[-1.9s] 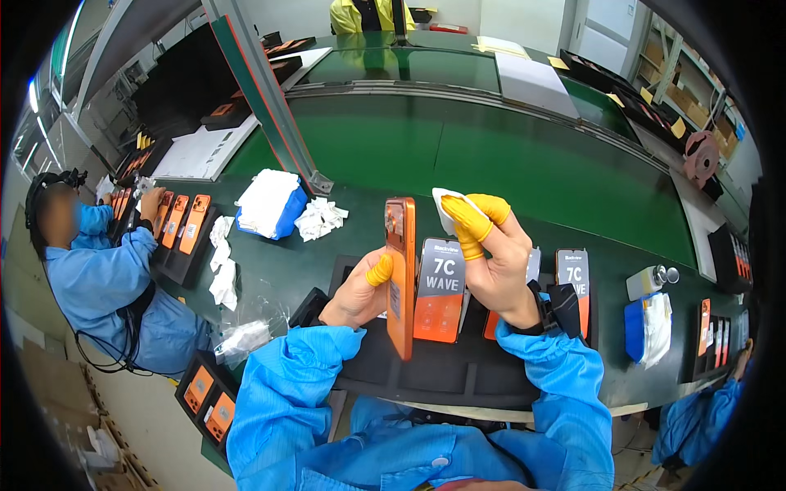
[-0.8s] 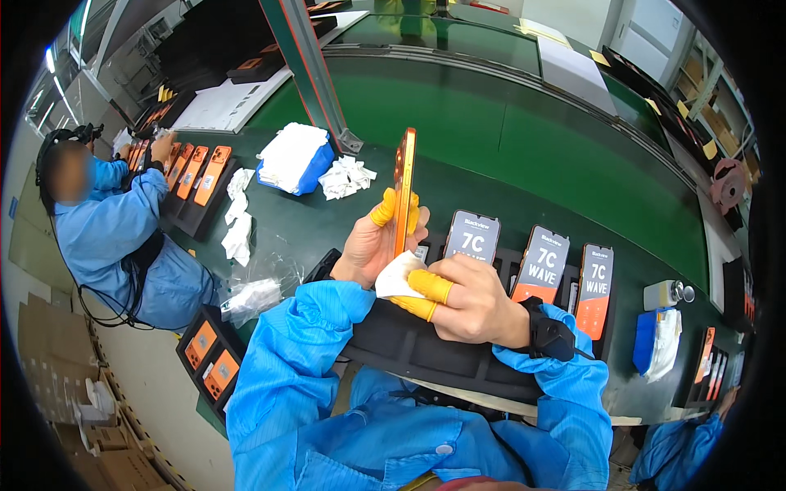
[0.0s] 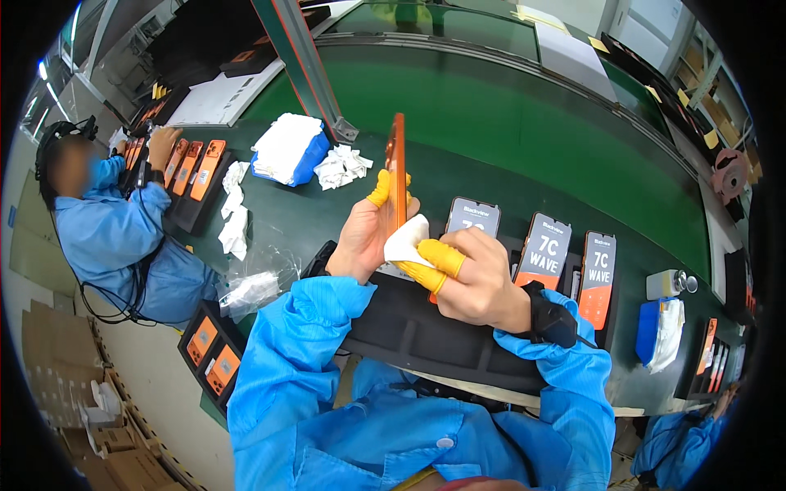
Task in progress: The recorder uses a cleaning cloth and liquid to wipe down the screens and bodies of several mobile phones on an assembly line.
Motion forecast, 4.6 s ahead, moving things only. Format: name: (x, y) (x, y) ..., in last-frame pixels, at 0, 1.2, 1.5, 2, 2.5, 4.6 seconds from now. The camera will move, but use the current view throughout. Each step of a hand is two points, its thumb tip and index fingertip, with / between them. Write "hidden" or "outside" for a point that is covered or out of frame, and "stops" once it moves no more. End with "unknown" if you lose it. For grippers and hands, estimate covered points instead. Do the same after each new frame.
orange smartphone: (397, 178) (420, 182) (418, 178) (421, 185) (378, 207) (405, 222)
white cleaning cloth: (408, 242) (470, 149) (445, 175) (472, 152) (474, 144) (620, 255)
left hand: (377, 174)/(402, 177) (381, 188)/(405, 186) (385, 187)/(400, 184) (385, 191)/(406, 187) (396, 238)/(375, 230) outside/(497, 488)
right hand: (431, 281)/(412, 260) (464, 216)/(455, 190) (455, 230)/(441, 196) (473, 202)/(467, 173) (485, 187)/(476, 152) (623, 262)/(626, 247)

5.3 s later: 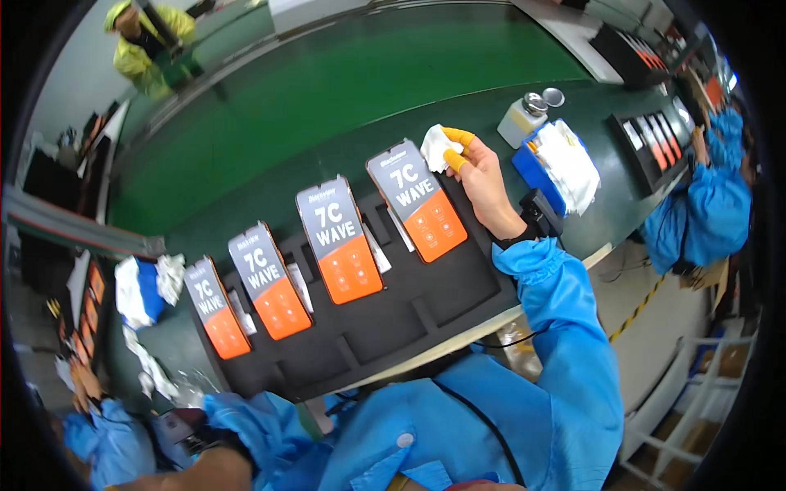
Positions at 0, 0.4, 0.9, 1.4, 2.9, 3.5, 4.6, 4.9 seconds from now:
white cleaning cloth: (436, 147) (468, 180) stops
white cleaning cloth: hidden (555, 148) (560, 116) (371, 243) (328, 224) (331, 224) (325, 207) (330, 220)
right hand: (442, 153)/(436, 131) (549, 147)/(560, 131) (572, 120)/(572, 113) (384, 220)/(369, 206) (360, 236)/(336, 227) (349, 199)/(335, 199) (356, 218)/(330, 212) (354, 189)/(336, 180)

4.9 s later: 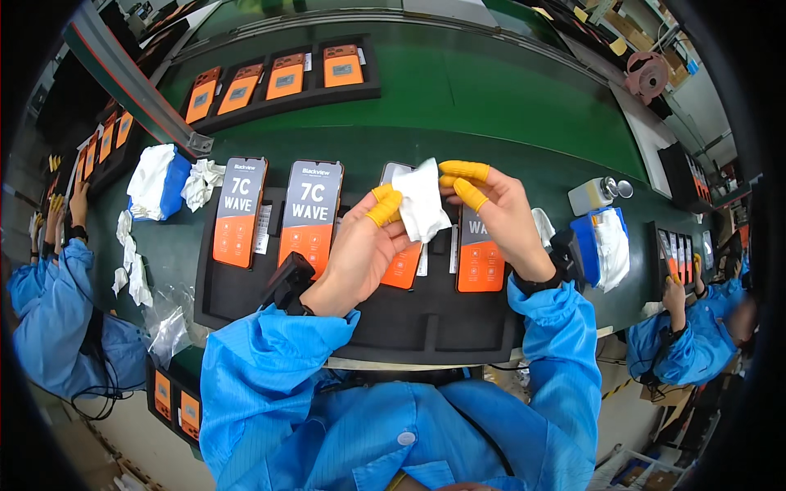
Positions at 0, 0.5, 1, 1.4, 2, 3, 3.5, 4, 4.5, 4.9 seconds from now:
white cleaning cloth: (421, 201) (428, 204) (598, 171) (594, 159) (611, 151) (610, 164) (472, 191) (469, 182) (480, 184) (457, 205)
left hand: (390, 192)/(405, 181) (416, 219)/(413, 189) (452, 315)/(463, 303) (427, 368)/(446, 347) (459, 355)/(462, 346) (448, 341)/(438, 330) (431, 340)/(426, 335) stops
right hand: (457, 186)/(443, 169) (450, 187)/(434, 180) (607, 190)/(608, 178) (601, 175)/(603, 166) (615, 170)/(619, 161) (619, 182)/(619, 171) (492, 213)/(495, 201) (492, 200)/(493, 189) (501, 203)/(501, 191) (489, 228)/(481, 211)

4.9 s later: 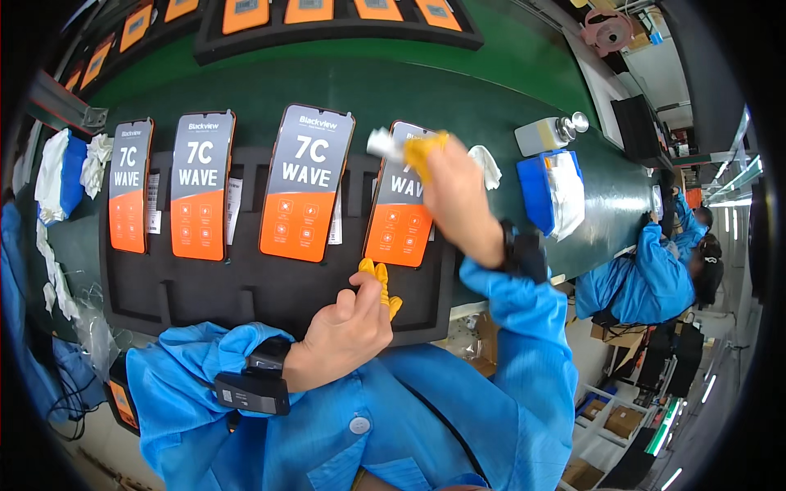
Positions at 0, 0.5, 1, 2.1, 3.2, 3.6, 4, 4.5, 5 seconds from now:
white cleaning cloth: (386, 145) (349, 244) (389, 288) (348, 93) (323, 102) (292, 115) (274, 138) (296, 259) (319, 269)
left hand: (365, 309)/(360, 297) (369, 317)/(363, 307) (252, 285)/(248, 252) (294, 273)/(285, 255) (309, 290)/(298, 280) (311, 292)/(299, 282) (312, 288)/(300, 281) (283, 284)/(269, 258) (256, 282)/(238, 263)
right hand: (425, 171)/(415, 152) (394, 247)/(379, 237) (419, 288)/(415, 278) (387, 116)/(376, 95) (358, 125)/(348, 108) (333, 132)/(321, 118) (318, 148)/(301, 134) (326, 247)/(308, 245) (359, 263)/(343, 256)

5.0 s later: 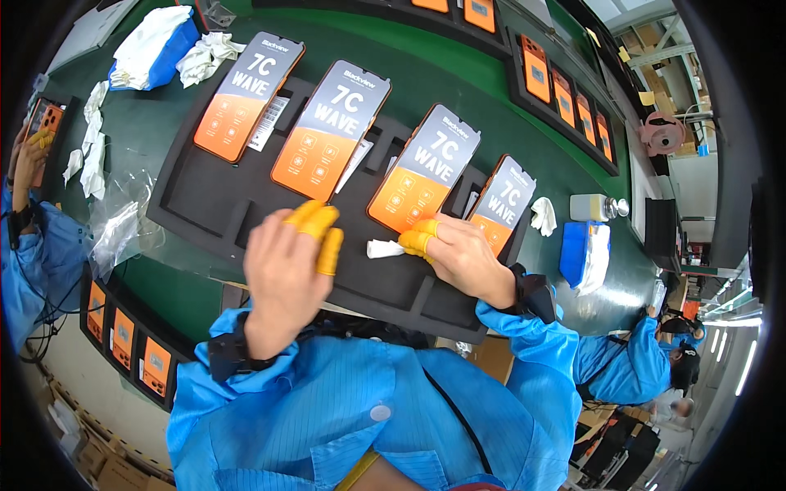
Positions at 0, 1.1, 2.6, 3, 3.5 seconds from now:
white cleaning cloth: (384, 249) (446, 100) (322, 185) (325, 85) (314, 239)
left hand: (330, 237)/(327, 212) (335, 266)/(323, 244) (344, 270)/(325, 264) (350, 271)/(326, 262) (336, 269)/(322, 276)
right hand: (421, 256)/(413, 244) (478, 125)/(484, 110) (372, 194)/(352, 178) (357, 101)/(351, 87) (355, 235)/(335, 229)

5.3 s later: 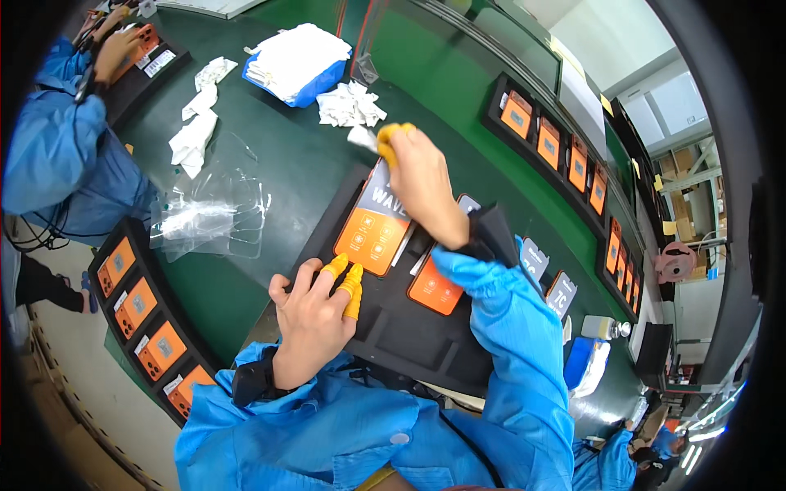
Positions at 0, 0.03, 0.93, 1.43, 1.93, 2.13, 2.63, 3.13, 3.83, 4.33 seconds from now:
white cleaning cloth: (364, 139) (361, 146) (400, 146) (386, 140) (400, 145) (350, 254) (363, 157) (336, 265) (550, 284) (618, 345)
left hand: (344, 295)/(344, 282) (345, 296)/(345, 283) (346, 295)/(348, 280) (345, 295)/(348, 278) (348, 294)/(345, 288) (353, 294)/(348, 288) (354, 297)/(353, 283) (343, 295)/(338, 286) (310, 278)/(314, 264) (282, 239)/(294, 222)
right hand: (390, 152)/(387, 137) (388, 169)/(384, 153) (421, 177)/(418, 161) (410, 166)/(407, 151) (414, 172)/(416, 161) (390, 264)/(379, 251) (396, 178)/(386, 161) (372, 276)/(361, 266) (553, 306)/(560, 300) (613, 357)/(617, 355)

